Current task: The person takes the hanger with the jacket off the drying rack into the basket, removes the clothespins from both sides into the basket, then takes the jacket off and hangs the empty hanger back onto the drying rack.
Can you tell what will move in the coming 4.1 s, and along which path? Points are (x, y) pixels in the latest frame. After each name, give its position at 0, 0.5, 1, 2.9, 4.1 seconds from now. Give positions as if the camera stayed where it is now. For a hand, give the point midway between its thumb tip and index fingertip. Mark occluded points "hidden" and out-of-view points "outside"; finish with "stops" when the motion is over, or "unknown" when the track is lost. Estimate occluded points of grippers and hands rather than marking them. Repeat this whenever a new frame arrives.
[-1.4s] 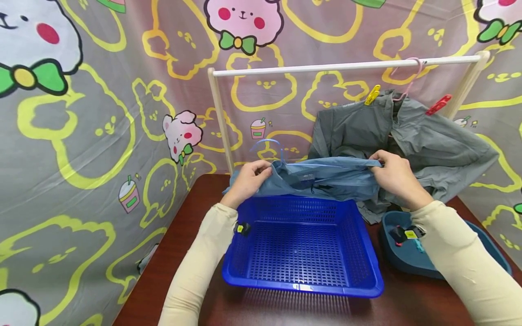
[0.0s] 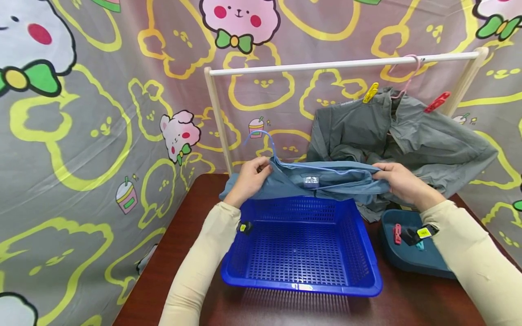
light blue wire hanger: (278, 163) (279, 163) (278, 163) (273, 158) (290, 163)
left hand: (272, 169) (274, 167) (273, 167) (270, 162) (282, 166)
right hand: (369, 175) (366, 174) (365, 169) (363, 175) (324, 233)

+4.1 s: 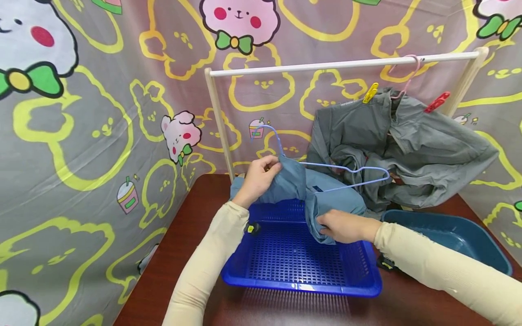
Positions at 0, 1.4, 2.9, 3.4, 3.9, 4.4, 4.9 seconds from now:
blue-gray jacket: (306, 192) (306, 195) (306, 195) (306, 195) (304, 198) (301, 199) (302, 202)
light blue wire hanger: (290, 163) (301, 178) (328, 177) (338, 177) (361, 165) (349, 163) (335, 159)
left hand: (282, 166) (288, 178) (270, 192) (266, 197) (259, 203) (276, 222) (292, 241)
right hand: (324, 233) (352, 192) (388, 182) (400, 183) (424, 175) (410, 173) (394, 170)

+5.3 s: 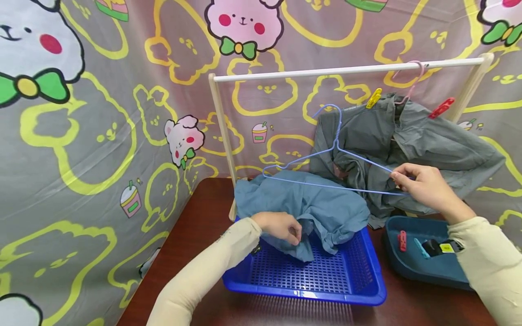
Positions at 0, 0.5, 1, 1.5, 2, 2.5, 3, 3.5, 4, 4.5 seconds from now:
light blue wire hanger: (335, 163) (334, 164) (331, 159) (329, 145) (323, 128) (313, 121) (298, 124) (287, 125) (279, 127) (271, 129)
left hand: (298, 244) (259, 162) (221, 143) (224, 141) (228, 147) stops
right hand: (393, 176) (390, 177) (388, 172) (385, 158) (378, 141) (364, 132) (348, 132) (334, 134) (323, 136) (313, 140)

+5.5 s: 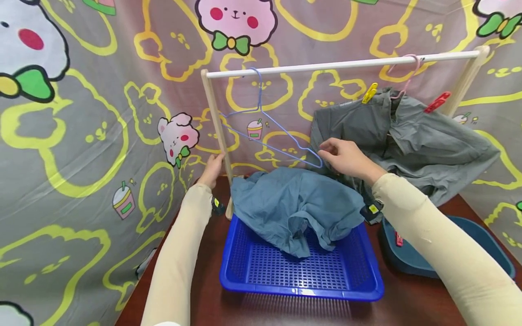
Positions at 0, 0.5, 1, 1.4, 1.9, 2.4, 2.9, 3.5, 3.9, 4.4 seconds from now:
left hand: (222, 154) (236, 183) (255, 190) (255, 190) (263, 185) (277, 208) (280, 207) (278, 190) (292, 196) (288, 186)
right hand: (320, 151) (350, 183) (344, 186) (340, 189) (341, 183) (336, 177) (325, 201) (325, 218) (321, 220) unknown

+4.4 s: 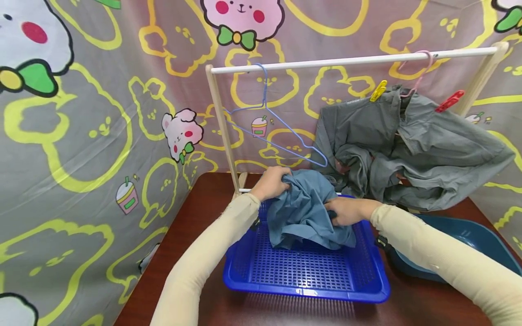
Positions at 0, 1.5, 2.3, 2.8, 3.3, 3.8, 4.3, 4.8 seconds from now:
blue-gray jacket: (307, 210) (301, 222) (300, 219) (297, 223) (297, 228) stops
left hand: (292, 185) (267, 184) (279, 179) (278, 205) (282, 217) (273, 203) (276, 186) (278, 193)

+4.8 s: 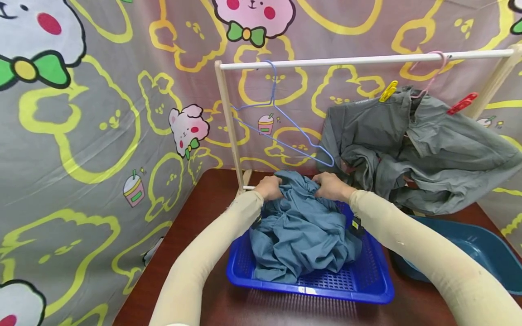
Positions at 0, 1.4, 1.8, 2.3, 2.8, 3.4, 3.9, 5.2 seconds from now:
blue-gray jacket: (302, 228) (301, 233) (304, 232) (302, 234) (302, 236) (302, 236) (303, 238) (304, 247)
left hand: (283, 191) (275, 225) (278, 179) (291, 183) (289, 185) (286, 187) (291, 200) (285, 251)
right hand: (312, 192) (326, 228) (320, 195) (304, 187) (303, 204) (305, 205) (318, 205) (320, 250)

